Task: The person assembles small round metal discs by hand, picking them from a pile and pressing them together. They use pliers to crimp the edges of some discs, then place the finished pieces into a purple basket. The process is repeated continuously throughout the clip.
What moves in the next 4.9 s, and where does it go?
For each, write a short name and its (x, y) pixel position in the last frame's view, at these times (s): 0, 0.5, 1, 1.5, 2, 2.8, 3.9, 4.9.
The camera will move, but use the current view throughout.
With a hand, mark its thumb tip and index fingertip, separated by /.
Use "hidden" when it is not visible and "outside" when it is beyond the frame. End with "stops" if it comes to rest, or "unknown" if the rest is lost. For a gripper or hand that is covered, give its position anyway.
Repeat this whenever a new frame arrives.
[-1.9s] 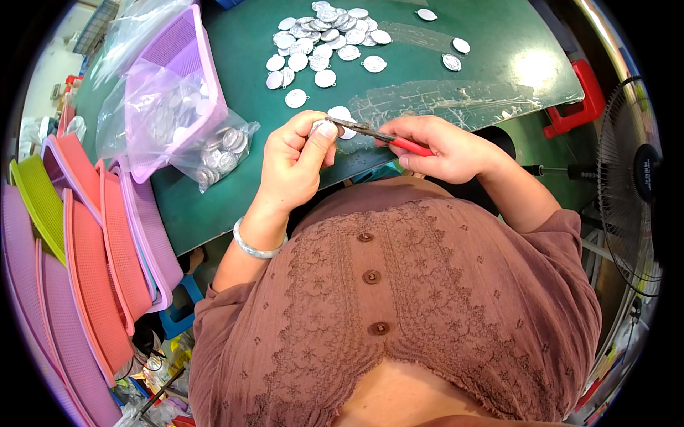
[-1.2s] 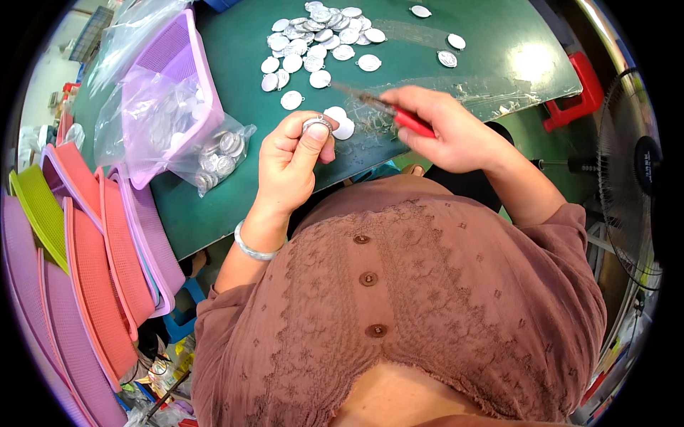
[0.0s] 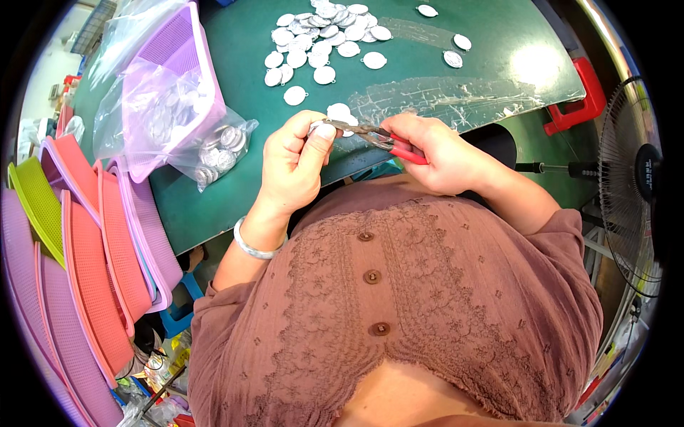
left hand: (330, 126)/(337, 135) (326, 131)/(334, 141) (327, 135)/(335, 144) (329, 135)/(337, 144) (332, 140)/(330, 149) (329, 133)/(339, 138) (332, 130)/(338, 131) (329, 134)/(334, 133)

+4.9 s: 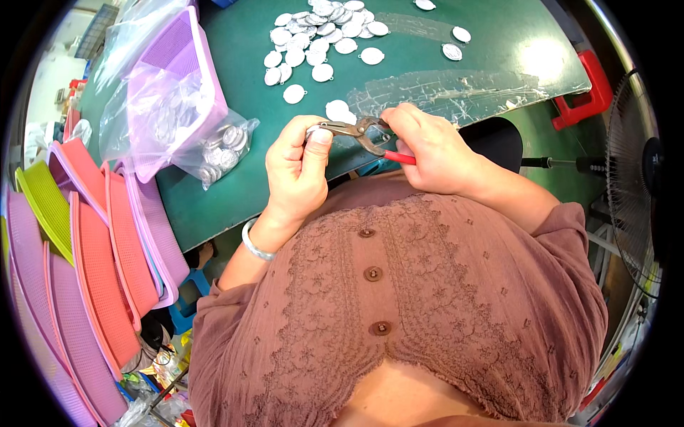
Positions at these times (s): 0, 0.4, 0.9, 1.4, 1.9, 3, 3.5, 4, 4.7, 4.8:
red-handled pliers: (375, 136) (375, 134) (374, 134) (371, 131) (379, 125) (375, 126) (371, 128) (392, 86) (388, 92) (388, 92)
small round silver disc: (317, 132) (319, 130) (318, 130) (316, 129) (316, 121) (317, 126) (316, 128) (311, 109) stops
left hand: (326, 130)/(332, 129) (328, 129)/(336, 128) (327, 128)/(333, 128) (324, 126)/(330, 128) (321, 117)/(334, 120) (324, 119)/(334, 126) (323, 122)/(333, 125) (307, 109)/(325, 97) (308, 109)/(324, 92) (308, 108)/(322, 90)
right hand: (402, 153)/(388, 123) (405, 158)/(386, 124) (401, 156)/(385, 123) (397, 143)/(383, 115) (401, 152)/(381, 126) (401, 146)/(388, 132) (399, 143)/(383, 120) (405, 118)/(394, 91) (403, 122)/(393, 93) (403, 123)/(393, 93)

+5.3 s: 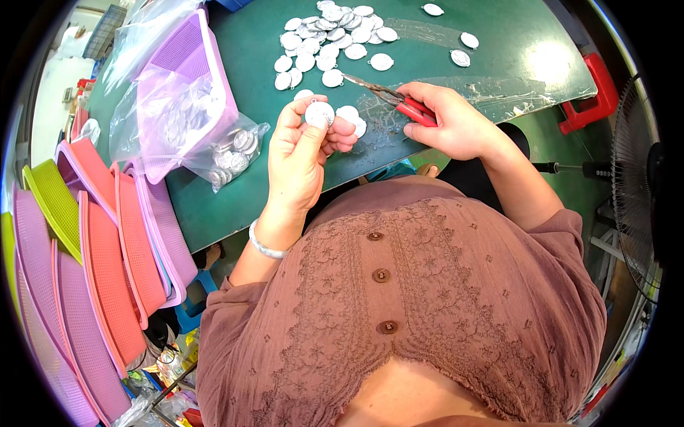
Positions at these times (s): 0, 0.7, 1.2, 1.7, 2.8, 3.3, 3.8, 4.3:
red-handled pliers: (395, 99) (387, 126) (385, 128) (383, 130) (379, 126) (390, 95) stops
small round silver disc: (320, 114) (326, 122) (328, 124) (325, 128) (324, 126) (314, 114) (308, 112) (300, 104)
left hand: (318, 115)/(326, 100) (333, 116)/(342, 120) (335, 119)/(342, 128) (333, 123)/(340, 131) (330, 121)/(339, 125) (317, 111)/(329, 105) (313, 110)/(320, 97) (306, 110)/(308, 87)
right hand: (412, 130)/(402, 100) (402, 153)/(392, 138) (399, 153)/(390, 141) (399, 156)/(391, 145) (397, 145)/(393, 134) (401, 126)/(391, 112) stops

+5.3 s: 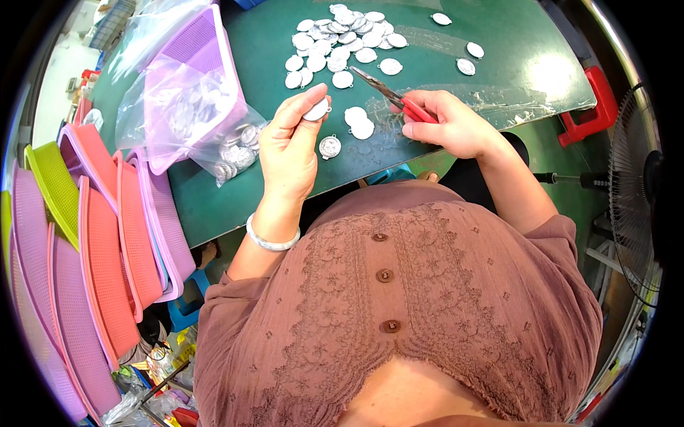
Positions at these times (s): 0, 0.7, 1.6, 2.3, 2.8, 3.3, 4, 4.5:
red-handled pliers: (399, 100) (397, 108) (511, 45) (500, 37) stops
small round silver disc: (316, 109) (322, 108) (325, 69) (334, 63) (321, 58) stops
small round silver disc: (390, 66) (390, 66) (390, 66) (392, 66) (348, 47) stops
left hand: (320, 112)/(321, 89) (322, 114)/(326, 88) (315, 66)/(328, 60) (307, 51)/(338, 49) (300, 53)/(323, 45) (299, 55)/(317, 46) (298, 53)/(320, 46) (296, 57)/(312, 61)
right hand: (407, 130)/(397, 116) (410, 141)/(396, 115) (485, 31)/(503, 15) (400, 72)/(388, 58) (354, 51)/(351, 45) (363, 55)/(342, 38) (364, 52)/(347, 40) (361, 52)/(348, 48)

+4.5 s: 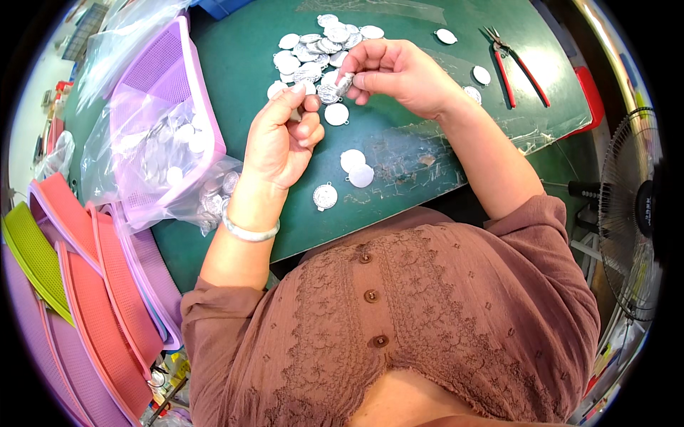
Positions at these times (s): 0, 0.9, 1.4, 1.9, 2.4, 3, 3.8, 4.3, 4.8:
small round silver disc: (305, 89) (290, 107) (291, 110) (295, 110) (298, 109) (298, 110) (267, 100) (278, 106) (286, 107)
small round silver disc: (345, 83) (339, 76) (332, 100) (339, 104) (336, 159) stops
small round silver disc: (337, 114) (337, 114) (337, 114) (337, 114) (337, 114) (337, 114) (337, 114) (338, 103) (327, 92)
left hand: (280, 87)/(301, 93) (310, 103)/(326, 73) (325, 98)/(321, 93) (301, 87)/(317, 92) (269, 79)/(320, 68) (276, 83)/(313, 69) (282, 95)/(282, 69) (303, 95)/(307, 84) (316, 97)/(318, 94)
right hand: (358, 82)/(343, 76) (360, 74)/(349, 74) (343, 101)/(325, 77) (347, 101)/(329, 81) (342, 108)/(329, 94) (337, 128)/(315, 110) (348, 113)/(340, 93) (348, 100)/(339, 83) (346, 78)/(331, 65)

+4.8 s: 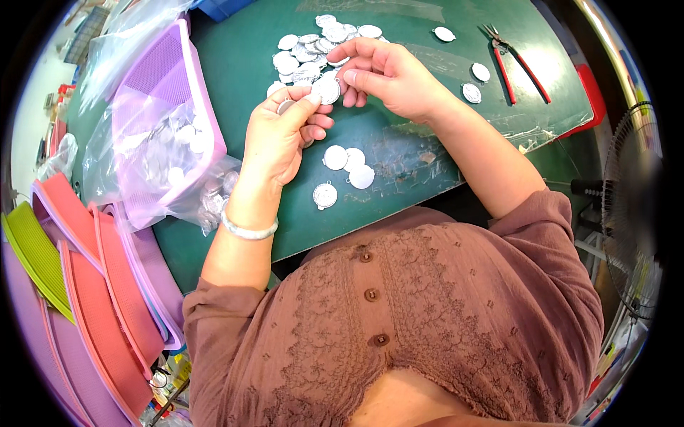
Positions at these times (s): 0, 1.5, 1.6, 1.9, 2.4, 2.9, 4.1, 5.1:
small round silver disc: (326, 91) (299, 106) (299, 106) (291, 120) (299, 116) (307, 111) (291, 117) hidden
small round silver disc: hidden (332, 103) (332, 103) (342, 100) (328, 87) (320, 89) (302, 92) hidden
left hand: (314, 96)/(317, 93) (294, 92)/(297, 85) (294, 93)/(297, 84) (300, 92)/(303, 86) (317, 98)/(317, 95) (300, 87)/(316, 79) (290, 93)/(292, 84) (308, 92)/(309, 91)
right hand: (345, 77)/(330, 64) (350, 105)/(314, 78) (350, 106)/(313, 80) (352, 100)/(324, 72) (342, 86)/(328, 58) (341, 95)/(316, 62) (342, 93)/(322, 68) (336, 81)/(321, 63)

